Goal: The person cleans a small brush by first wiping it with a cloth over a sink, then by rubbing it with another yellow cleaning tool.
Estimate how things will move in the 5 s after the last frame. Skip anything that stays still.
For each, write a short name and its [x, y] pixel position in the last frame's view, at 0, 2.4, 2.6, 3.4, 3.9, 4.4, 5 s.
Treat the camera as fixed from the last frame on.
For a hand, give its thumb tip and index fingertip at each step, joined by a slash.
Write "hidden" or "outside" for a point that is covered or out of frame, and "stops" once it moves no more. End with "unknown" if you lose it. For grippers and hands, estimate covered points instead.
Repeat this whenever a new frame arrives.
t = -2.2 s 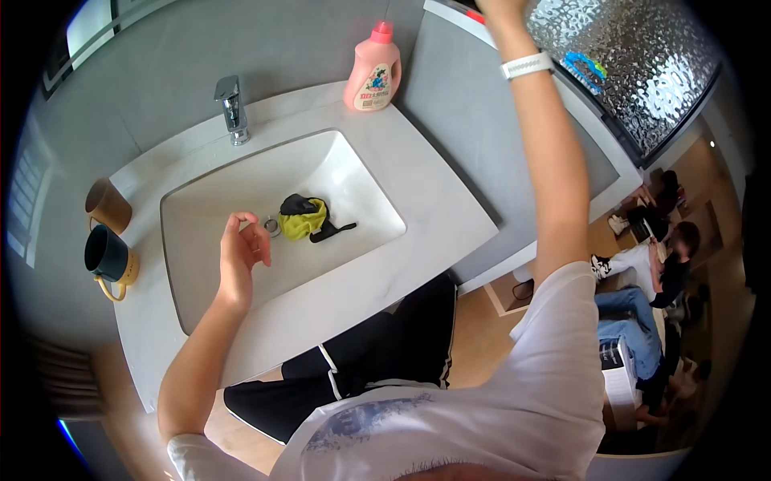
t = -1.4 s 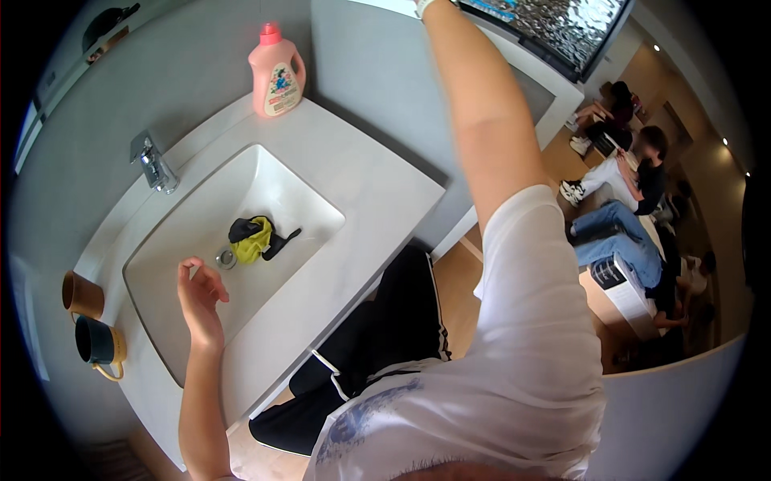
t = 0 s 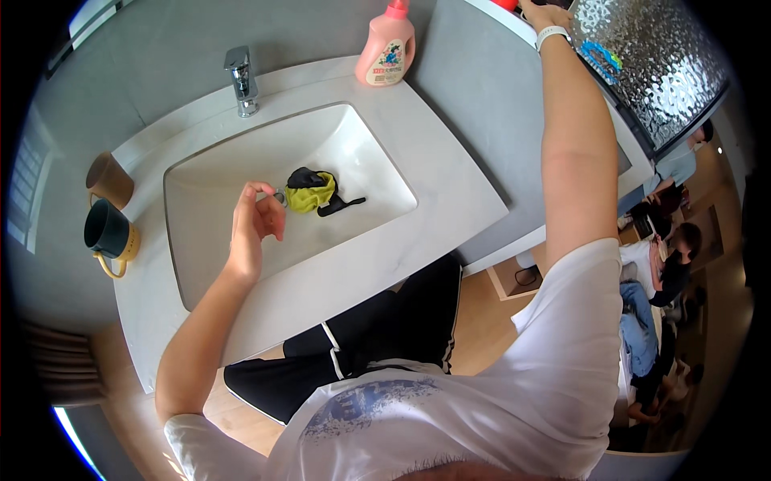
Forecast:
yellow and black cloth: [312, 191] [316, 152] [327, 154] [301, 165] [280, 154] [297, 171] [292, 199]
left hand: [250, 185]/[271, 195] [269, 213]/[266, 207] [280, 202]/[273, 196] [295, 157]/[289, 141] [256, 131]/[253, 132] [299, 137]/[292, 149] [255, 133]/[264, 162]
right hand: outside/[552, 13] [308, 119]/[297, 123] [316, 127]/[309, 133] [296, 112]/[277, 141] [301, 121]/[265, 141] [291, 141]/[268, 150] [280, 162]/[273, 181]

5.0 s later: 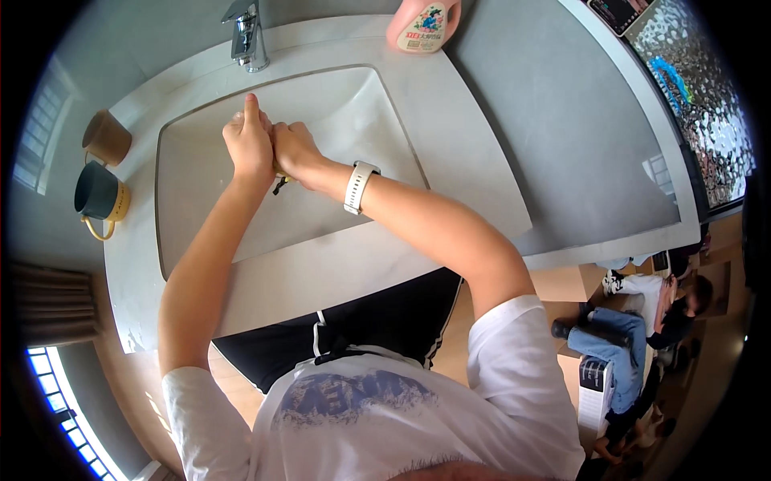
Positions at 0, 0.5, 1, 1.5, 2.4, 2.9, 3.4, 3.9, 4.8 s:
yellow and black cloth: [279, 176] [270, 150] [267, 138] [269, 134] [282, 143] [263, 149] [274, 131] [267, 110] [298, 139]
left hand: [251, 96]/[256, 129] [254, 99]/[253, 122] [251, 98]/[240, 93] [237, 88]/[238, 81] [292, 91]/[278, 125] [238, 86]/[241, 124] [220, 93]/[214, 124] [217, 97]/[233, 96] [238, 101]/[248, 89]
right hand: [279, 128]/[270, 147] [277, 118]/[270, 145] [290, 90]/[253, 114] [297, 101]/[256, 130] [280, 112]/[269, 135] [265, 122]/[281, 155] [279, 106]/[305, 102] [227, 46]/[252, 31] [231, 92]/[254, 61]

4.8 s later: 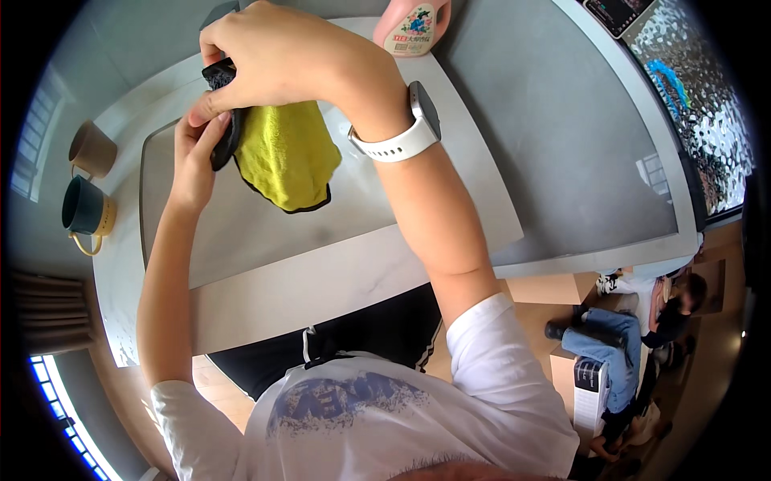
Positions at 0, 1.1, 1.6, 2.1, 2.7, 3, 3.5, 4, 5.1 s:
yellow and black cloth: [279, 150] [194, 135] [243, 106] [237, 127] [207, 132] [205, 112] [213, 99] [261, 105] [282, 142]
left hand: [218, 112]/[230, 97] [144, 88]/[163, 75] [187, 103]/[186, 96] [239, 123]/[215, 69] [179, 112]/[198, 97] [178, 102]/[158, 62] [184, 104]/[171, 69] [232, 114]/[236, 87] [241, 155]/[240, 117]
right hand: [207, 106]/[231, 71] [183, 180]/[186, 151] [271, 92]/[265, 77] [227, 129]/[214, 68] [171, 183]/[155, 89] [170, 150]/[172, 96] [224, 137]/[219, 117] [239, 132]/[247, 126] [270, 128]/[275, 144]

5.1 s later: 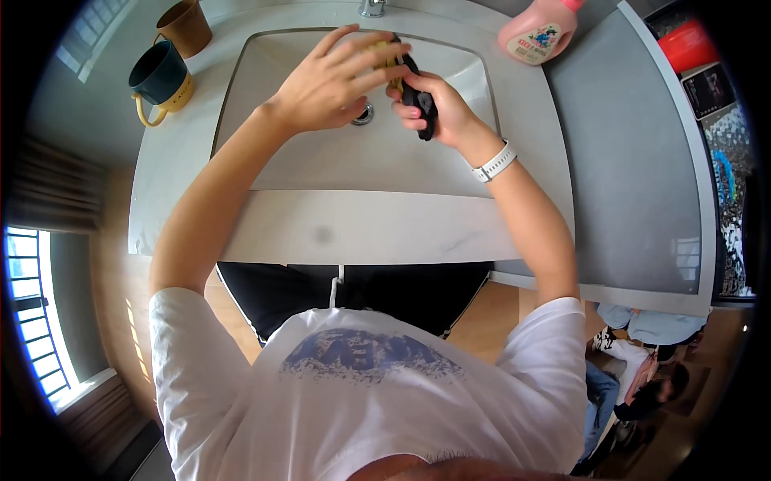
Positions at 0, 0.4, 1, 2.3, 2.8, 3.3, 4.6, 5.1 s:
yellow and black cloth: [410, 87] [374, 114] [387, 92] [395, 122] [385, 97] [371, 87] [383, 118] [380, 79]
left hand: [367, 81]/[391, 45] [361, 91]/[364, 87] [394, 119]/[372, 110] [376, 100]/[390, 85] [368, 85]/[365, 77] [369, 102]/[361, 103] [376, 126]/[366, 115] [372, 75]/[368, 68]
right hand: [404, 69]/[401, 86] [369, 145]/[371, 135] [389, 84]/[395, 77] [388, 99]/[383, 152] [368, 124]/[389, 122] [390, 93]/[393, 85] [391, 132]/[400, 119] [399, 90]/[384, 69]

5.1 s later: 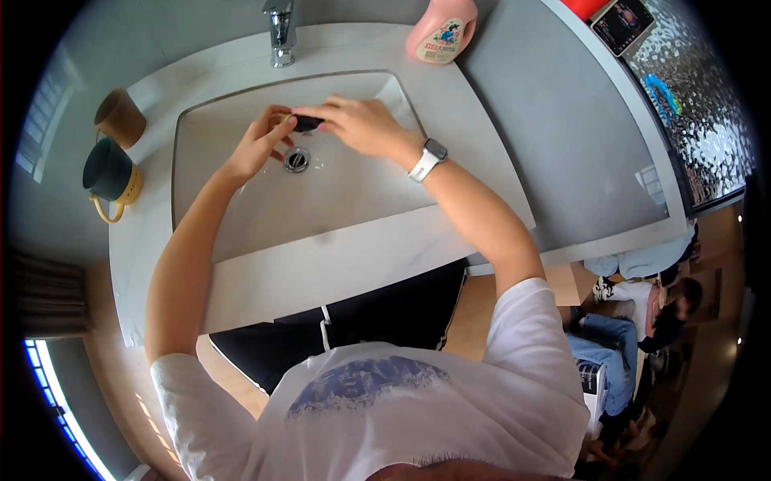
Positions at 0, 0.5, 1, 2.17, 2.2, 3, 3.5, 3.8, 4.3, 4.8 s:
yellow and black cloth: [307, 121] [346, 119] [361, 146] [364, 209] [350, 212] [191, 167] [200, 248] [210, 248] [199, 246] [199, 246]
left hand: [299, 120]/[294, 113] [304, 143]/[300, 132] [300, 144]/[294, 145] [375, 320]/[370, 310] [374, 321]/[369, 311] [352, 340]/[352, 338] [363, 336]/[361, 336] [357, 338]/[357, 339] [360, 338]/[365, 344] [359, 338]/[363, 343]
right hand: [327, 127]/[309, 111] [354, 112]/[350, 97] [352, 146]/[354, 135] [340, 185]/[355, 184] [325, 189]/[340, 188] [209, 124]/[216, 132] [190, 221]/[211, 225] [206, 227]/[232, 229] [198, 227]/[229, 234] [213, 242]/[223, 232]

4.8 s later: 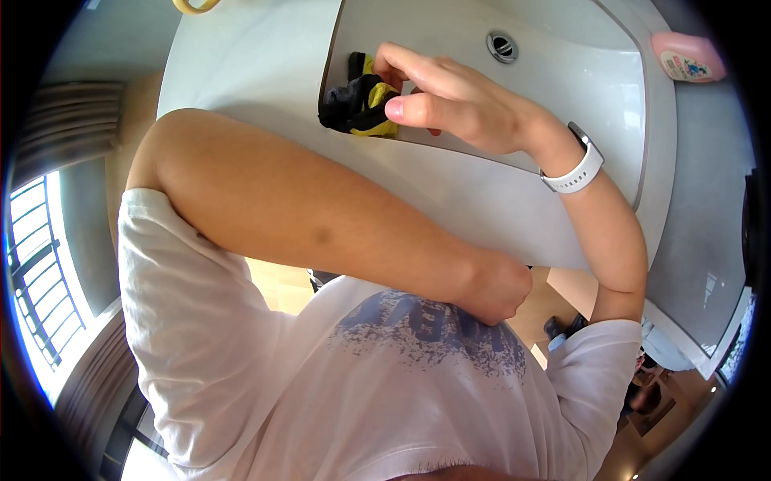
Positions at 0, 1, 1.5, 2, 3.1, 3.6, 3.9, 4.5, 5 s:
left hand: [475, 285]/[473, 291] [476, 288]/[476, 292] [491, 296]/[496, 292] [539, 109]/[549, 58] [450, 97]/[407, 79] [433, 76]/[406, 77] [404, 81]/[407, 76] [385, 81]/[397, 80] [397, 85]/[398, 80]
right hand: [394, 107]/[393, 91] [423, 121]/[393, 100] [426, 114]/[384, 100] [396, 99]/[371, 94] [386, 83]/[371, 106] [389, 97]/[374, 106] [386, 92]/[373, 104] [378, 93]/[366, 106] [374, 92]/[361, 104]

